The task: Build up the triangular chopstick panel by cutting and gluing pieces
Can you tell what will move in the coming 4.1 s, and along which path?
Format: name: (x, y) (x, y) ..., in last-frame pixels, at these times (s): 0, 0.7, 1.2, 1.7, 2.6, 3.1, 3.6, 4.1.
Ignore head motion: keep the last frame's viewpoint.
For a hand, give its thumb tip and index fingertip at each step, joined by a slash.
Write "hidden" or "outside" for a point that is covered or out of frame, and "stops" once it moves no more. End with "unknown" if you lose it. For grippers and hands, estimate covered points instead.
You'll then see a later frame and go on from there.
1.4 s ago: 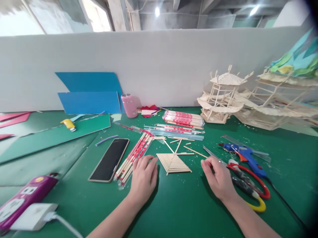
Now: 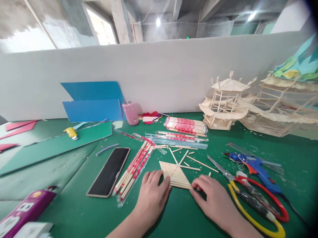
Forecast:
blue hot glue gun: (254, 167) (254, 167) (254, 167) (254, 167) (262, 150) (258, 150) stops
left hand: (168, 184)/(171, 180) (185, 184)/(184, 169) (180, 184)/(186, 174) (179, 185)/(183, 174) (179, 179)/(184, 176) (178, 179)/(184, 178) (177, 178)/(183, 178) (184, 190)/(189, 187)
right hand: (192, 190)/(193, 194) (196, 174)/(191, 172) (219, 173)/(215, 167) (250, 194)/(245, 184) (271, 157)/(272, 152) (251, 182)/(245, 170) (198, 171)/(194, 174) (193, 155)/(190, 157)

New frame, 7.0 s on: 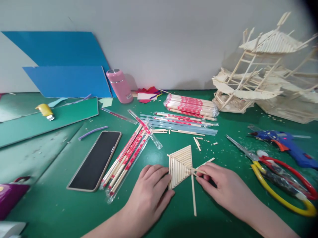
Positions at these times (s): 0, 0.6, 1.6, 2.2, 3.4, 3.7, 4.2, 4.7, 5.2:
triangular chopstick panel with spokes: (182, 167) (182, 164) (182, 164) (179, 163) (178, 163) (177, 164) (179, 166) (181, 159) (181, 167)
long bare chopstick piece: (201, 174) (231, 151) hidden (159, 175) (166, 176) (162, 176) (161, 167) (158, 153) (166, 178)
left hand: (172, 188)/(176, 179) (155, 170)/(161, 163) (159, 175)/(167, 172) (160, 153)/(157, 170) (164, 163)/(162, 171) (162, 166)/(160, 172) (160, 163)/(159, 170) (160, 156)/(167, 161) (167, 164)/(164, 178)
right hand: (201, 178)/(200, 183) (224, 158)/(219, 165) unknown

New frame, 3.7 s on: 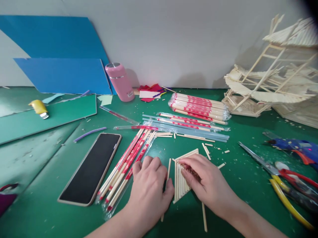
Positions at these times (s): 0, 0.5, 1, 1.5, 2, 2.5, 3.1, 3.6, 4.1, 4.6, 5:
triangular chopstick panel with spokes: (185, 175) (189, 180) (193, 174) (189, 181) (189, 179) (189, 179) (190, 178) (189, 179) (190, 183) stops
long bare chopstick piece: (166, 188) (167, 179) (164, 164) (172, 193) (175, 196) (176, 196) stops
left hand: (167, 177)/(165, 183) (165, 175)/(164, 183) (168, 169)/(175, 176) (174, 176)/(170, 193) (175, 179)/(173, 194) (176, 177)/(174, 192) (175, 179)/(175, 190) (175, 183)/(175, 194) (174, 197)/(177, 198) (176, 217)/(173, 221) (175, 213)/(173, 223)
right hand: (184, 171)/(177, 164) (183, 176)/(173, 163) (184, 199)/(172, 181) (193, 167)/(186, 157) (191, 167)/(183, 159) (191, 166)/(182, 159) (191, 166)/(181, 158) (190, 169)/(176, 163) stops

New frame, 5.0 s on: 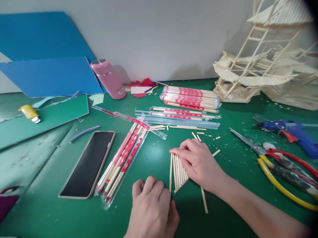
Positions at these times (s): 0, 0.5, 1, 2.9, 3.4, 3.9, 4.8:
triangular chopstick panel with spokes: (182, 171) (182, 171) (182, 170) (182, 162) (185, 160) (185, 160) (189, 172)
long bare chopstick piece: (171, 182) (169, 184) (173, 186) hidden hidden hidden outside
left hand: (169, 197)/(168, 207) (165, 201)/(165, 210) (170, 204)/(169, 215) unknown
right hand: (182, 156)/(170, 153) (182, 156)/(170, 153) (182, 156)/(170, 153) (186, 149)/(178, 140) (194, 138)/(189, 134) (196, 138)/(191, 130) (206, 170)/(194, 161)

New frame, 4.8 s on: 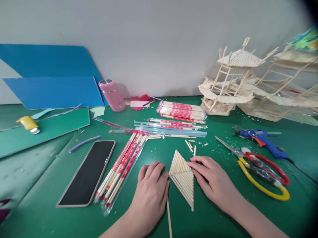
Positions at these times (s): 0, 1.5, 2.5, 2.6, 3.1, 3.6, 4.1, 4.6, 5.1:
triangular chopstick panel with spokes: (183, 175) (176, 179) (181, 182) (182, 182) (178, 179) stops
long bare chopstick piece: (169, 217) (169, 217) (169, 217) (169, 217) (169, 217) (169, 217) (169, 217) outside (188, 236)
left hand: (165, 180)/(171, 176) (172, 199)/(177, 186) (173, 199)/(177, 186) (172, 198)/(177, 185) (171, 197)/(173, 184) (168, 196)/(173, 185) (170, 197)/(173, 185) (163, 232)/(174, 216) (172, 233)/(171, 227)
right hand: (197, 171)/(187, 165) (185, 202)/(177, 183) (206, 208)/(202, 186) (212, 210)/(207, 196) (206, 196)/(200, 189) (206, 192)/(199, 191) (206, 193)/(199, 189) (215, 197)/(207, 183) (221, 202)/(213, 193)

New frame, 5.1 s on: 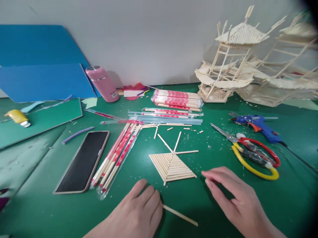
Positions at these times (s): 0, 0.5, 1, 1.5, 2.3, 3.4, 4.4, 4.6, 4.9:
long bare chopstick piece: (179, 214) (188, 179) (185, 170) (186, 181) (185, 184) (185, 180) (184, 179) stops
left hand: (163, 212)/(164, 207) (172, 179)/(177, 178) (170, 171)/(174, 168) (163, 186)/(172, 188) (161, 188)/(168, 189) (164, 184)/(167, 187) stops
right hand: (211, 183)/(204, 176) (207, 184)/(197, 181) (204, 177)/(193, 171) (207, 182)/(201, 178) (210, 185)/(204, 182) (208, 182)/(202, 177) (207, 177)/(202, 176) (207, 175)/(202, 175) (202, 177)/(196, 175)

